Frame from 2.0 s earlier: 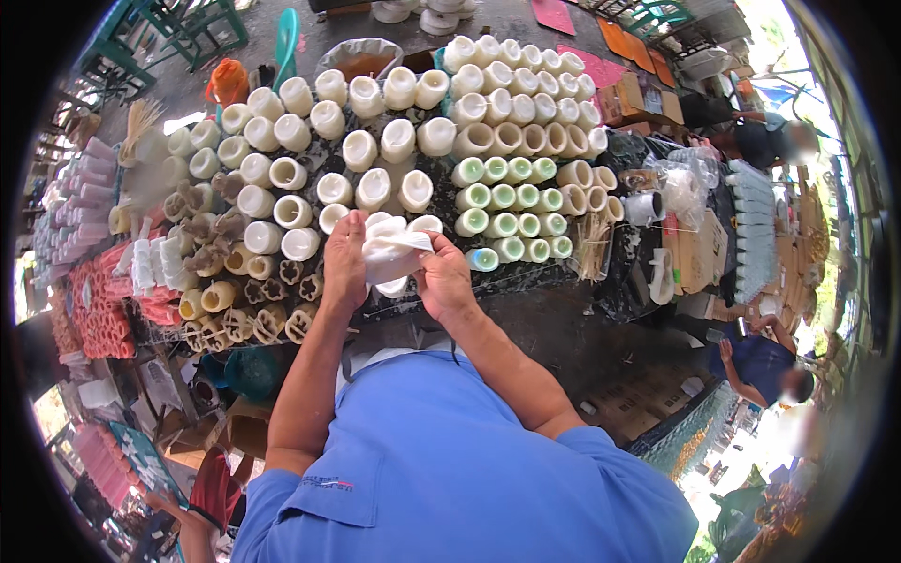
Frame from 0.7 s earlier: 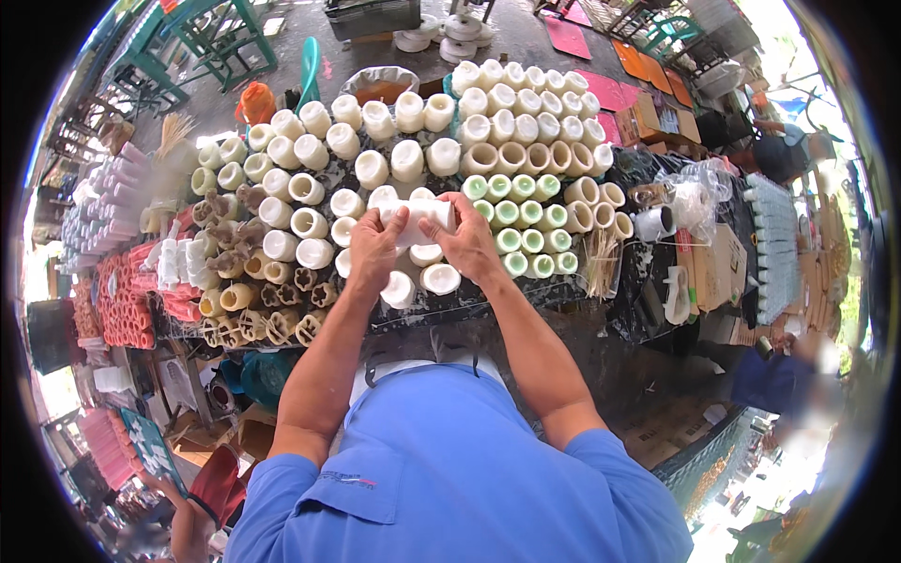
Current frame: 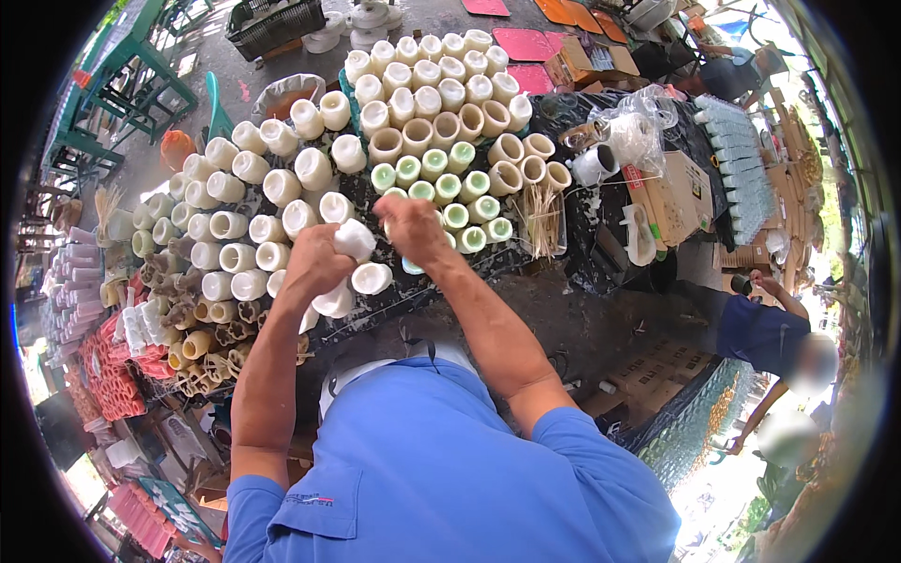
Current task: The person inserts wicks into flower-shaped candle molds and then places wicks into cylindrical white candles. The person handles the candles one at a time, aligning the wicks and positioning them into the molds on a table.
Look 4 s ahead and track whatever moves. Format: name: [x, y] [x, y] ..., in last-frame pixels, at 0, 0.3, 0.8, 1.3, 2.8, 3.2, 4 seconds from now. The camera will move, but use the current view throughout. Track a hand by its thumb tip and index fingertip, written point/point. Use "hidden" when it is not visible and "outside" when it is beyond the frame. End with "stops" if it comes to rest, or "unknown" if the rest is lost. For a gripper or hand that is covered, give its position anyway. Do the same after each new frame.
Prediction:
white silicone candle mold: [349, 243] [296, 254] [333, 250] [324, 271] [316, 285] [313, 280] [292, 296]
thin candle wick: hidden hidden [532, 199] [337, 268] [320, 278] hidden hidden
left hand: [349, 261]/[343, 242] [296, 230]/[293, 218] [361, 259]/[340, 232] [340, 281]/[321, 250] [334, 295]/[306, 255] [333, 295]/[305, 253] [291, 272]/[264, 266]
right hand: [385, 215]/[377, 202] [535, 212]/[541, 208] [530, 179]/[531, 178] [364, 269]/[347, 259] [343, 286]/[325, 277] [337, 284]/[321, 277] [341, 237]/[337, 203]

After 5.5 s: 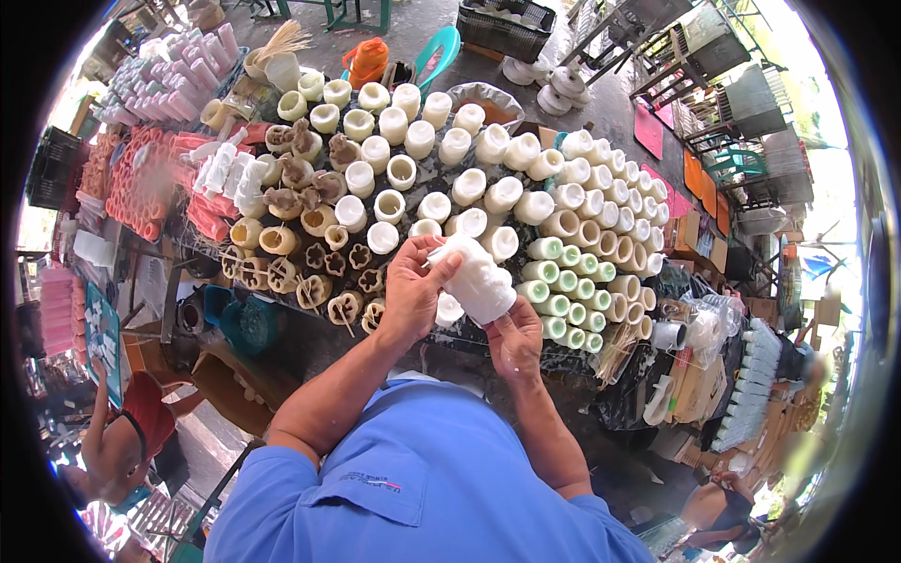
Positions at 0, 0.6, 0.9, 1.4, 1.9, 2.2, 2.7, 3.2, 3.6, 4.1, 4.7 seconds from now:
white silicone candle mold: [473, 279] [440, 272] [431, 271] [448, 167] [443, 176] stops
white silicone candle mold: [425, 234] [425, 234] [425, 234] [425, 234] [425, 234] [425, 234] [425, 234] [425, 234] [426, 233] [428, 232] [498, 279]
left hand: [452, 254]/[443, 238] [399, 254]/[403, 255] [393, 254]/[396, 259] [393, 256]/[390, 250] [370, 294]/[364, 281] [371, 293]/[365, 279] [395, 312]/[390, 294] [429, 256]/[428, 229] [416, 262]/[400, 217] [412, 263]/[400, 221] [496, 307]/[479, 257]
right hand: [493, 307]/[494, 288] [474, 289]/[474, 281] [428, 300]/[459, 254] [448, 177]/[459, 150] [442, 186]/[452, 170] [447, 186]/[458, 170] [449, 212]/[439, 207] [444, 215]/[431, 204] [423, 244]/[422, 237] [446, 247]/[439, 222] [495, 286]/[511, 264]

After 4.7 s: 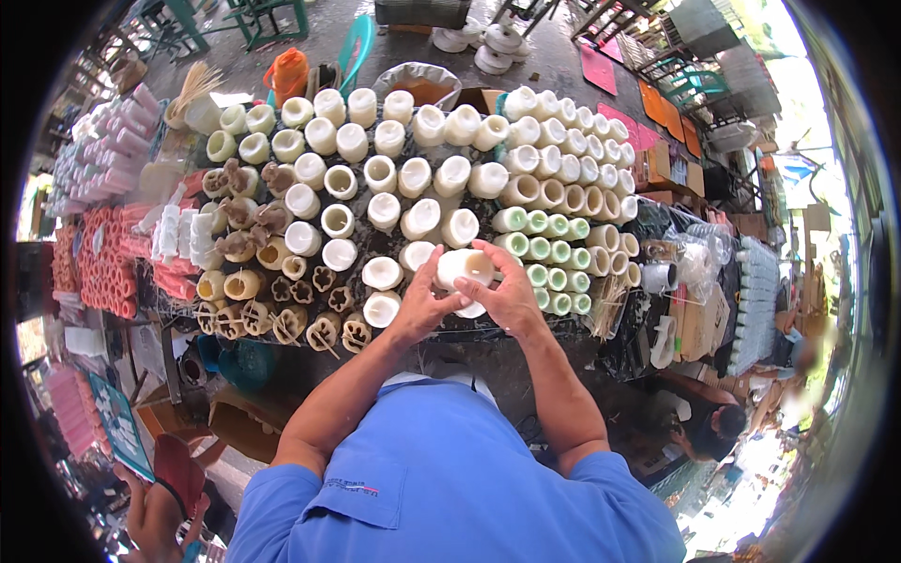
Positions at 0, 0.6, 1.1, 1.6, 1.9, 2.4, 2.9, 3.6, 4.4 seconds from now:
white silicone candle mold: [463, 269] [472, 272] [461, 274] [463, 276] [462, 269] [461, 266] [493, 271] [494, 296] [471, 311]
white sculpted candle: hidden hidden hidden hidden [464, 264] [460, 261] [497, 227] [496, 238] [471, 253]
left hand: [467, 298]/[441, 247] [461, 266]/[456, 253] [446, 264]/[447, 257] [443, 259]/[450, 265] [434, 252]/[437, 269] [439, 251]/[436, 262] [491, 311]/[474, 223] [479, 324]/[469, 263] [457, 333]/[447, 283]
right hand: [460, 279]/[474, 249] [487, 269]/[482, 259] [480, 266]/[474, 273] [481, 270]/[475, 269] [486, 260]/[484, 271] [484, 253]/[479, 256] [515, 245]/[501, 243] [472, 349]/[530, 247] [453, 354]/[495, 285]

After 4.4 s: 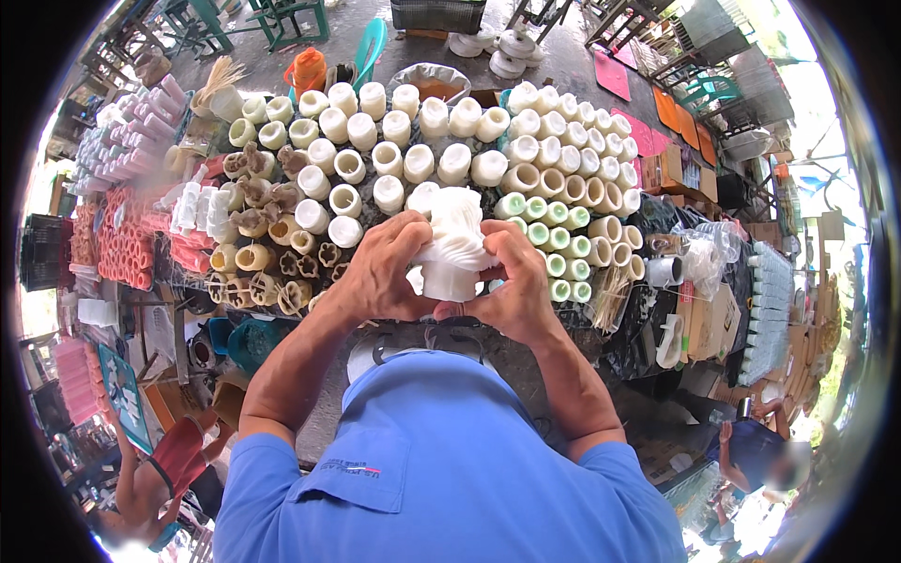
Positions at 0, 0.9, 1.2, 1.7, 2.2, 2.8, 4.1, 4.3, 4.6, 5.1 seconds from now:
white silicone candle mold: [452, 267] [430, 264] [436, 261] [428, 254] [416, 268] [425, 245] [451, 254] stops
white sculpted candle: [455, 215] [438, 209] [438, 206] [430, 199] [413, 209] [431, 181] hidden hidden hidden hidden
left hand: [442, 295]/[429, 240] [425, 289]/[404, 221] [427, 294]/[415, 220] [424, 287]/[394, 226] [421, 273]/[386, 221] [418, 261]/[388, 244] [433, 294]/[414, 284] [433, 298]/[422, 287] [431, 303]/[426, 294] [442, 314]/[436, 303]
right hand: [436, 312]/[477, 246] [416, 312]/[459, 240] [426, 306]/[466, 244] [407, 302]/[456, 201] [416, 298]/[448, 230] [408, 271]/[455, 257] [441, 282]/[476, 267] [441, 293]/[473, 246] [456, 291]/[463, 247] [456, 268]/[468, 245]

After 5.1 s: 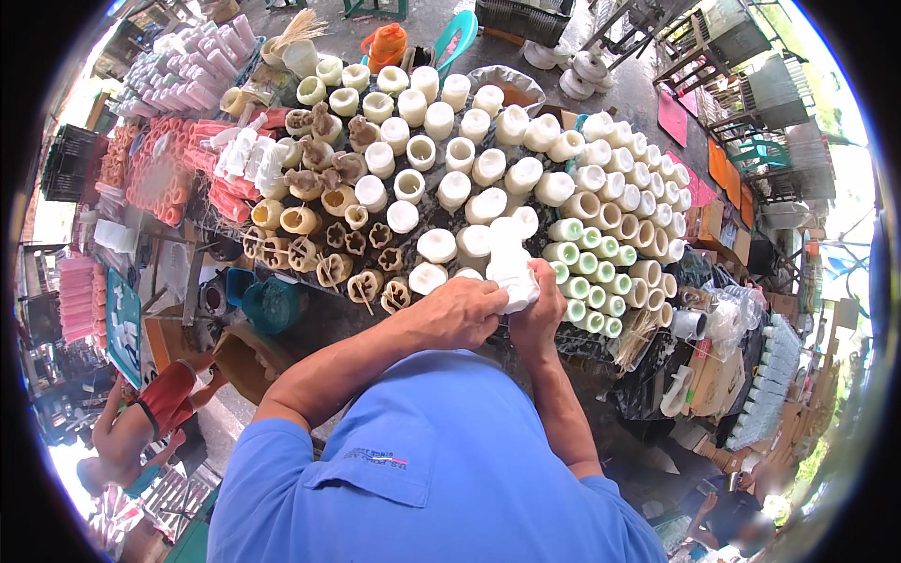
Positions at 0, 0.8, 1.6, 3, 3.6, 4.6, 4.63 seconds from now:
white silicone candle mold: [510, 269] [575, 278] [553, 325] [492, 296] [503, 239] [536, 262] [536, 263]
white sculpted candle: hidden [422, 220] [464, 259] [262, 162] stops
left hand: [492, 324]/[490, 311] [442, 229]/[431, 201] [469, 257]/[470, 238] [294, 173]/[271, 154] [482, 216]/[493, 217] [528, 235]/[531, 244] [527, 236]/[530, 244]
right hand: [513, 281]/[531, 261] [588, 277]/[576, 250] [560, 331]/[562, 311] [503, 305]/[507, 280] [524, 253]/[526, 231] [560, 237]/[539, 238] [560, 238]/[538, 239]

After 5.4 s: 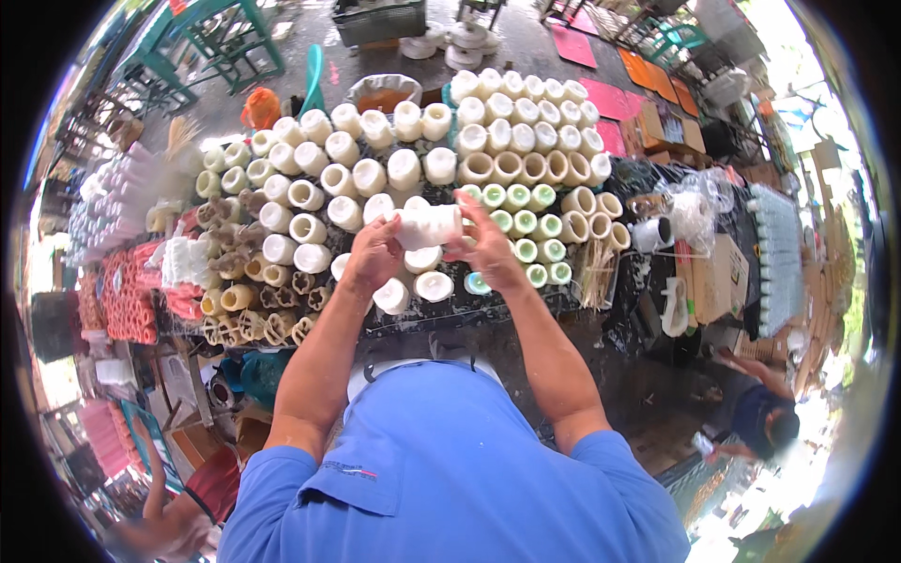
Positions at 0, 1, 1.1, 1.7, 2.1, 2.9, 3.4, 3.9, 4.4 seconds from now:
white silicone candle mold: [428, 227] [434, 277] [431, 283] [446, 289] [489, 310] [404, 304] [391, 310] [385, 314] [384, 311]
thin candle wick: hidden hidden hidden [578, 298] [529, 257] [435, 310] [404, 317] hidden hidden
left hand: [393, 215]/[406, 214] [452, 292]/[443, 257] [453, 289]/[437, 252] [472, 318]/[457, 277] [498, 347]/[502, 302] [420, 321]/[415, 295] [399, 327]/[394, 299] [396, 329]/[383, 299] [396, 322]/[379, 289]
right hand: [452, 230]/[452, 199] [563, 265]/[560, 267] [591, 270]/[589, 271] [581, 285]/[581, 291] [526, 262]/[522, 263] [452, 314]/[452, 301] [422, 325]/[411, 305] [407, 329]/[403, 313] [404, 328]/[394, 311]

